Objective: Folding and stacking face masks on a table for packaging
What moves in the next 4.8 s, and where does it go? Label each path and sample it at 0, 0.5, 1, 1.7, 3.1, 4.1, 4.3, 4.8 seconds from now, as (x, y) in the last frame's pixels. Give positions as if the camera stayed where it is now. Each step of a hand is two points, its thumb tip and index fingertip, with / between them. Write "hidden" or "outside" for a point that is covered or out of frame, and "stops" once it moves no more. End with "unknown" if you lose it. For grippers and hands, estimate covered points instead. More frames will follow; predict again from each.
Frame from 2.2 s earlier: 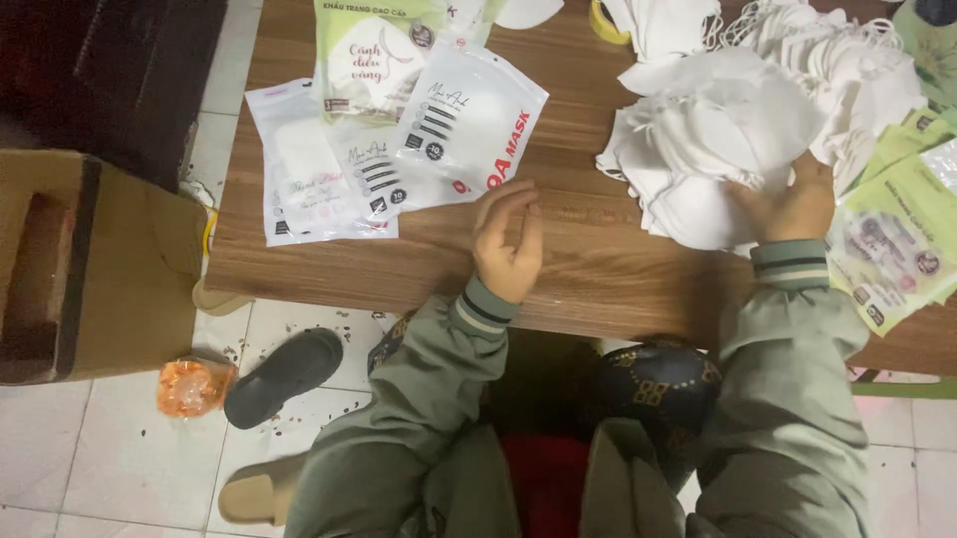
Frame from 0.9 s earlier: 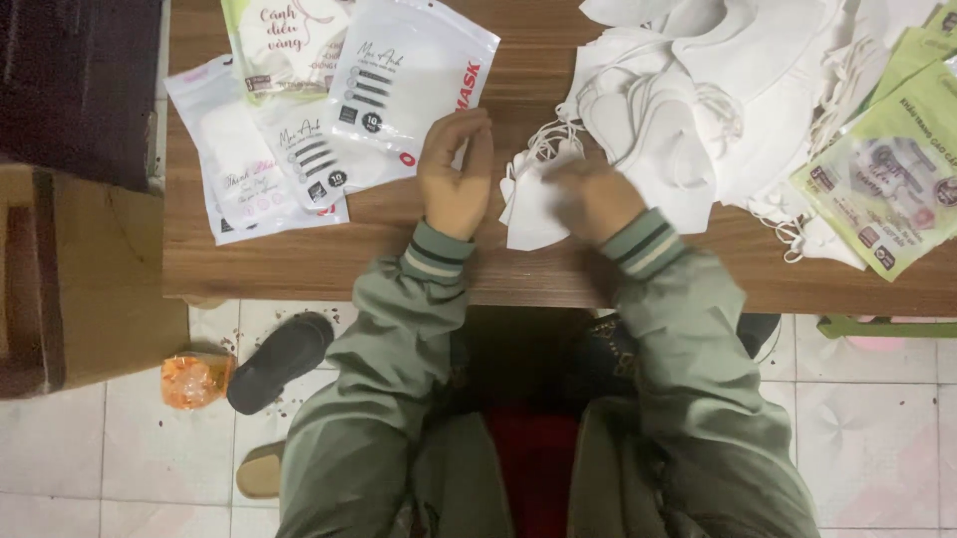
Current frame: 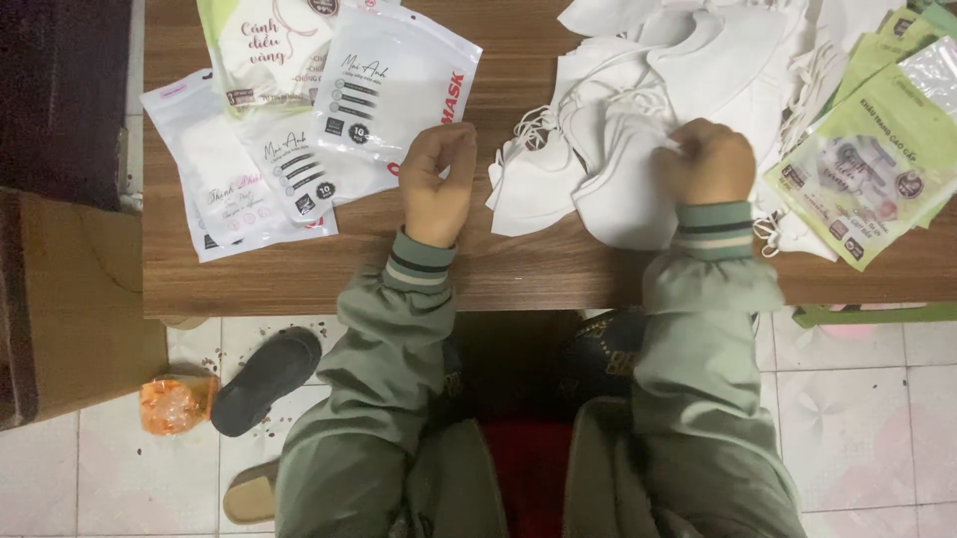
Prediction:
white folded face mask: (532, 191) (532, 191) (532, 191) (532, 191) (516, 196) (509, 227) (484, 184) (436, 160)
left hand: (466, 139)/(473, 131) (470, 143)/(476, 138) (473, 143)/(478, 137) (475, 139)/(481, 131) (472, 144)/(472, 139) (516, 161)/(513, 149) (466, 138)/(474, 133) (417, 130)/(433, 113)
right hand: (665, 149)/(674, 136) (875, 12)/(910, 8) (643, 146)/(648, 126) (661, 105)/(679, 86) (538, 197)/(525, 162) (520, 179)/(518, 186) (529, 171)/(526, 176) (528, 214)/(520, 171)

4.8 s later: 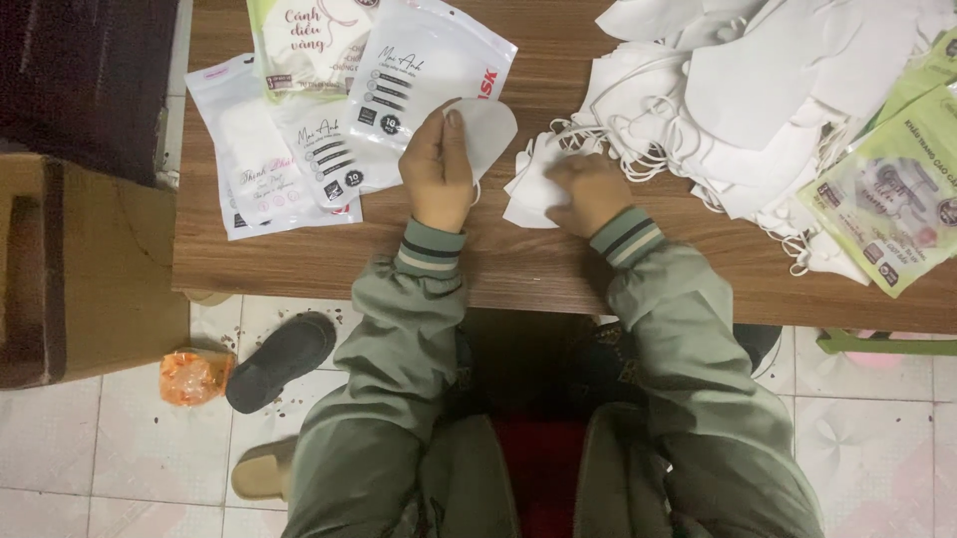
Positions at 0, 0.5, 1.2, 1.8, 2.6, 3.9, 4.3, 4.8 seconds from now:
white folded face mask: (476, 138) (485, 146) (517, 171) (539, 199) (482, 134) (492, 139) (512, 154) (534, 191)
white folded face mask: (538, 191) (557, 196) (557, 187) (549, 201) (487, 134) (497, 139) (517, 154) hidden
white folded face mask: hidden hidden hidden hidden (549, 198) (559, 193) (574, 185) (545, 194)
left hand: (449, 119)/(466, 104) (472, 121)/(477, 109) (514, 143)/(522, 141) (536, 154)/(543, 151) (456, 117)/(461, 102) (472, 120)/(476, 107) (490, 127)/(496, 115) (522, 148)/(531, 146)
right hand: (551, 214)/(546, 170) (584, 175)/(578, 153) (569, 158)/(564, 166) (547, 176)/(553, 187) (552, 200)/(563, 170) (589, 161)/(582, 161) (609, 139)/(602, 133) (570, 154)/(575, 150)

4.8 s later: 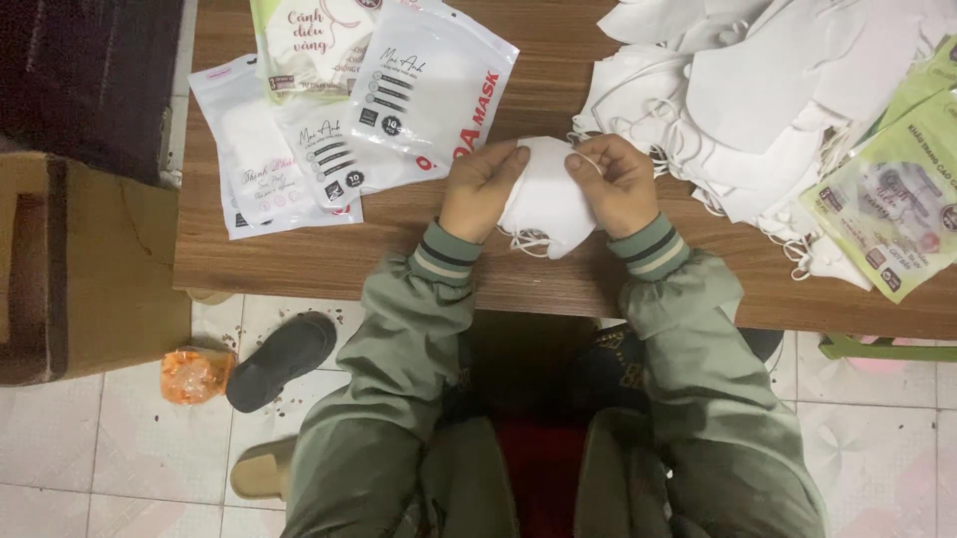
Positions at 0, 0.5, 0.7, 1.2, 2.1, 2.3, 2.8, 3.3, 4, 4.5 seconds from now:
white folded face mask: (538, 191) (543, 194) (540, 184) (497, 134) (502, 136) (502, 136) (503, 136) (500, 135) (540, 189) (541, 196)
white folded face mask: (549, 194) (549, 199) (546, 186) (500, 134) (505, 136) (505, 136) (506, 136) (503, 135) hidden hidden
white folded face mask: hidden hidden hidden (544, 196) (544, 196) (544, 196) (545, 192) (567, 172) (547, 192) (546, 198)
left hand: (527, 149)/(535, 146) (541, 160)/(544, 149) (531, 150)/(530, 141) (468, 123)/(466, 104) (472, 124)/(472, 103) (472, 124)/(473, 102) (475, 123)/(475, 102) (475, 122)/(473, 101) (527, 148)/(532, 140) (543, 162)/(543, 148)
right hand: (575, 155)/(580, 151) (567, 157)/(572, 152) (567, 157)/(574, 149) (555, 227)/(543, 190) (555, 219)/(553, 192) (555, 220)/(552, 196) (557, 218)/(558, 206) (606, 164)/(604, 147) (569, 157)/(572, 152) (566, 157)/(572, 152)

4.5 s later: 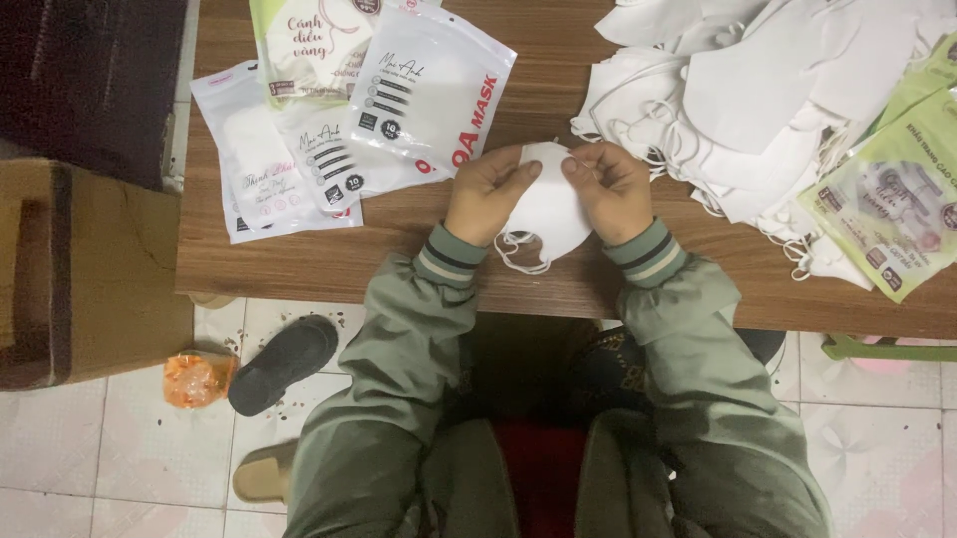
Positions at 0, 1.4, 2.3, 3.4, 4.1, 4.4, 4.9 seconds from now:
white folded face mask: (541, 199) (487, 137) (539, 198) (524, 167) stops
white folded face mask: (546, 200) (491, 137) hidden hidden hidden hidden hidden
white folded face mask: hidden (557, 174) (550, 202) (528, 167) stops
bunch of white face masks: (754, 91) (754, 91) (754, 91) (763, 85) (842, 44) stops
left hand: (543, 164)/(542, 151) (450, 120)/(449, 104) (523, 153)/(528, 149) (503, 144)/(510, 141) (508, 146)/(515, 139) (501, 144)/(504, 130) (496, 148)/(497, 138)
right hand: (565, 159)/(571, 154) (562, 197)/(562, 178) (556, 174)/(562, 179) (735, 120)/(749, 109) (829, 114)/(856, 108) (726, 159)/(819, 131) (729, 166)/(765, 134)

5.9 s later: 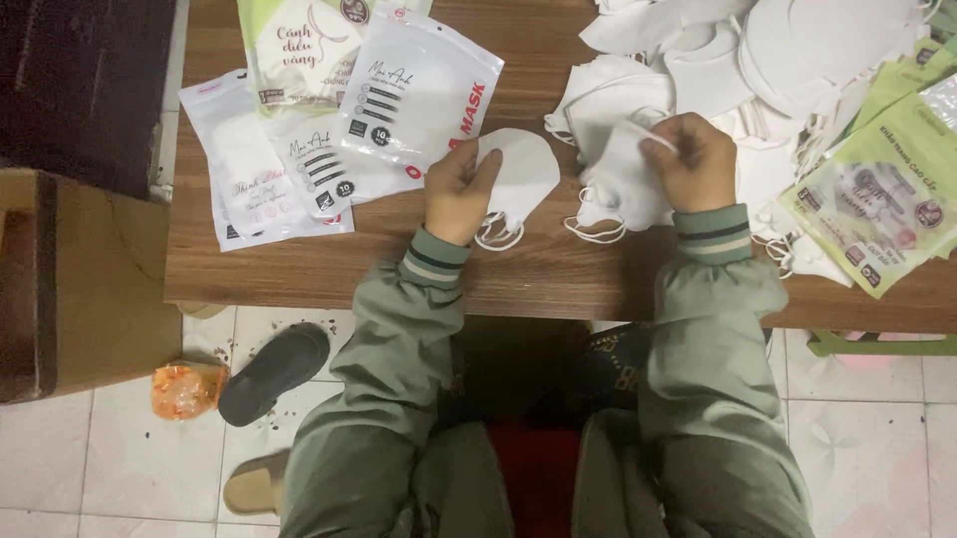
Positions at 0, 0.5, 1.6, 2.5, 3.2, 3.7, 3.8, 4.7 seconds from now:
white folded face mask: (516, 172) (533, 201) (515, 178) (527, 195) (533, 193) (547, 194) (547, 196) (520, 183)
white folded face mask: (631, 169) (548, 210) (518, 178) hidden hidden hidden hidden hidden
white folded face mask: hidden hidden (623, 183) (555, 207) (536, 196) (550, 198) (549, 199) (522, 186)
left hand: (496, 150)/(497, 141) (523, 168)/(522, 160) (492, 148)/(493, 136) (520, 164)/(521, 154) (524, 168)/(521, 159) (534, 193)/(547, 167) (526, 192)/(542, 175) (520, 177)/(524, 165)
right hand: (648, 144)/(655, 132) (553, 177)/(560, 168) (638, 174)/(656, 140) (568, 173)/(575, 165) (535, 193)/(564, 142) (550, 189)/(565, 168) (559, 183)/(571, 161) (639, 172)/(643, 160)

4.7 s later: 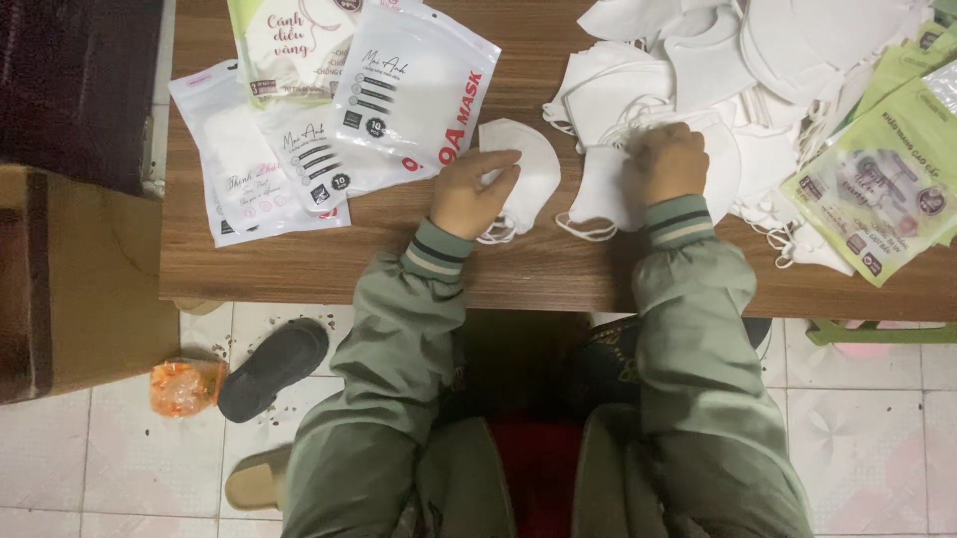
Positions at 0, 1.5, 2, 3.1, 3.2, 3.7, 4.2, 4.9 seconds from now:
white folded face mask: (517, 173) (545, 189) (539, 186) (556, 216) (556, 217) (530, 211) (529, 223) (529, 223)
white folded face mask: (519, 176) (547, 192) (541, 189) (559, 219) (559, 220) (532, 211) (533, 169) (533, 169)
white folded face mask: hidden hidden hidden hidden hidden (654, 138) (660, 140) (563, 183)
small stack of white face masks: (680, 169) (680, 163) (661, 153) (628, 142) (631, 139) (642, 136) stops
left hand: (517, 167)/(520, 155) (533, 175)/(533, 180) (526, 171)/(526, 174) (551, 199)/(549, 201) (550, 199)/(548, 203) (521, 188)/(517, 182) (511, 157)/(517, 151) (514, 149)/(530, 159)
right hand: (637, 161)/(641, 149) (676, 164)/(728, 134) (699, 161)/(705, 141) (633, 161)/(668, 129) (652, 155)/(675, 126) (672, 147)/(695, 126) (697, 123)/(707, 119) (582, 160)/(589, 151)

